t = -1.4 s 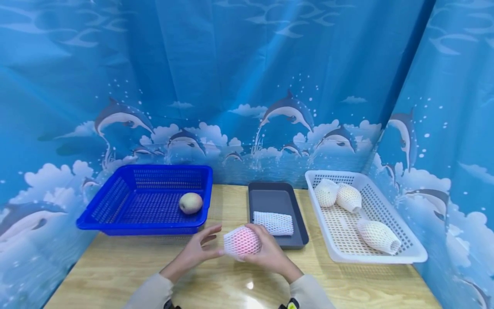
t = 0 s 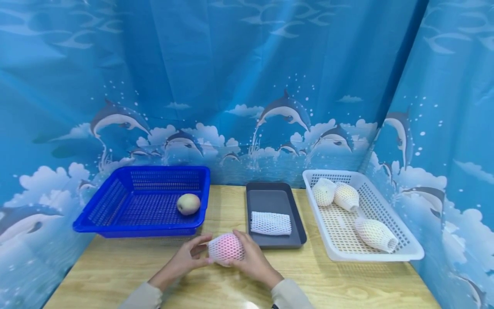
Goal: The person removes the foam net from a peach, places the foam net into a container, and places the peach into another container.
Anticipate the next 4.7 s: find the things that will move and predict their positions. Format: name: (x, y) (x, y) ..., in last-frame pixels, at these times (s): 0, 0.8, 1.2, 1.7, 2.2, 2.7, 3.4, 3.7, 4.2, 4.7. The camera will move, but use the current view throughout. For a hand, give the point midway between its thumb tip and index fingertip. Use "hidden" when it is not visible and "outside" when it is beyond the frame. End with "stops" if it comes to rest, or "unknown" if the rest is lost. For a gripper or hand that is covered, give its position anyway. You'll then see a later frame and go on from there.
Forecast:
pink peach: (228, 248) (229, 250) (235, 258) stops
white foam net sleeve: (226, 249) (230, 250) (235, 258) (235, 258) (235, 258) (235, 258) (235, 258) (235, 258) (235, 258) (231, 259)
left hand: (210, 248) (210, 245) (208, 243) (199, 244) (190, 243) (186, 244) (191, 244) (194, 244) (203, 248) (207, 250)
right hand: (230, 245) (238, 240) (249, 237) (263, 239) (279, 240) (284, 242) (269, 243) (256, 247) (234, 252) (228, 258)

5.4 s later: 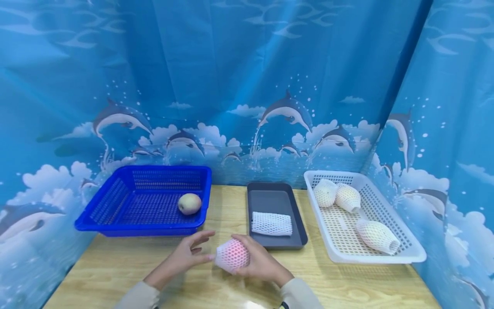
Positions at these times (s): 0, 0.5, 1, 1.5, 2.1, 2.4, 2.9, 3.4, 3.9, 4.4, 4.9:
pink peach: (235, 255) (247, 236) (254, 228) (254, 225) (253, 228) (254, 229) (252, 228) (247, 226) (244, 227) (241, 226) (240, 226)
white foam net sleeve: (232, 256) (245, 236) (251, 228) (252, 225) (251, 228) (253, 229) (252, 228) stops
left hand: (213, 244) (219, 228) (224, 218) (232, 219) (232, 222) (235, 223) (237, 226) (240, 225) (240, 228) (237, 227) (236, 225)
right hand: (232, 254) (244, 234) (250, 225) (252, 222) (250, 225) (251, 226) (253, 226) (254, 223) (253, 223) (256, 223) (259, 223)

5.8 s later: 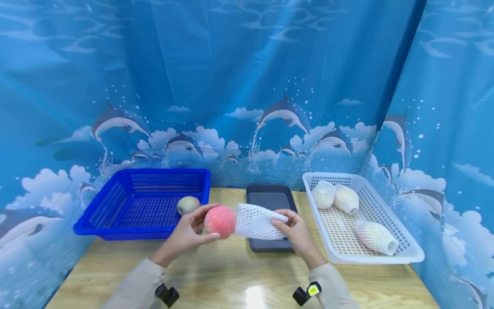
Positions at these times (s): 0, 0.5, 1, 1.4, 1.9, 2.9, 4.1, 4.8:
pink peach: (220, 221) (208, 218) (192, 213) (179, 208) (165, 204) (172, 216) (176, 218) (176, 218)
white foam net sleeve: (259, 222) (268, 213) (273, 204) (271, 201) (273, 198) (269, 207) stops
left hand: (219, 219) (208, 215) (192, 209) (178, 203) (164, 199) (174, 215) stops
right hand: (271, 218) (281, 211) (287, 201) (285, 197) (287, 194) (281, 205) (284, 206) (285, 203)

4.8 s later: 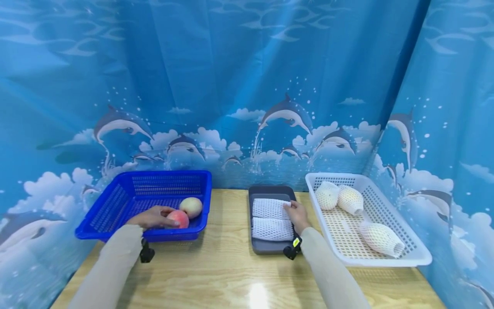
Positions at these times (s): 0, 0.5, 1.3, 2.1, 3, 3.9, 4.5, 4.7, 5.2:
pale peach wrapped in white foam net: (381, 239) (381, 239) (381, 239) (381, 239) (381, 239) (376, 235) (373, 234) (373, 234) (375, 230)
left hand: (176, 219) (177, 217) (173, 212) (184, 201) (212, 208) (225, 221) (230, 225) stops
right hand: (288, 204) (290, 199) (301, 186) (340, 188) (386, 216) (373, 226) (369, 226) (370, 226) (373, 220)

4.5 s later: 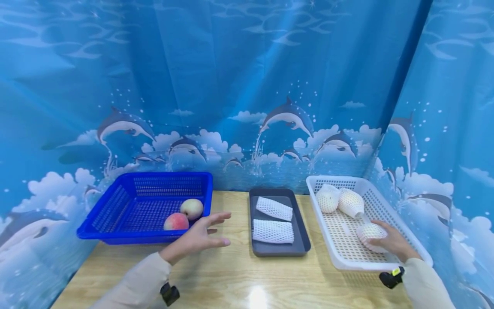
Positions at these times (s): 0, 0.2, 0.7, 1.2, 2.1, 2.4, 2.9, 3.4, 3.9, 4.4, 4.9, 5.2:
pale peach wrapped in white foam net: (374, 237) (373, 237) (375, 232) (374, 223) (337, 207) (323, 208) (303, 215) (282, 225) (259, 240) (239, 248) (227, 252) (227, 252)
left hand: (231, 226) (231, 227) (228, 226) (231, 226) (234, 227) (234, 228) (234, 231) (234, 237) (230, 245) (219, 248) (211, 250) (210, 250)
right hand: (369, 229) (370, 229) (373, 223) (371, 215) (335, 201) (321, 204) (301, 210) (281, 221) (258, 236) (239, 243) (229, 247) (228, 246)

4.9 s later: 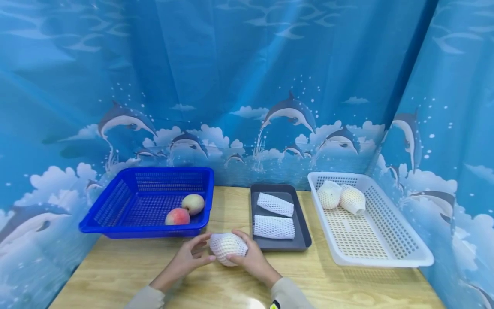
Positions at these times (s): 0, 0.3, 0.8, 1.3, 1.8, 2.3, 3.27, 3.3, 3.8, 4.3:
pale peach wrapped in white foam net: (228, 248) (228, 248) (230, 247) (232, 246) (233, 244) (234, 244) stops
left hand: (212, 245) (211, 246) (214, 247) (215, 248) (215, 248) (216, 249) (206, 245) (205, 245) (193, 246) (189, 247)
right hand: (230, 243) (229, 242) (233, 240) (234, 239) (236, 239) (239, 239) (269, 228) (270, 228) (286, 226) (293, 230)

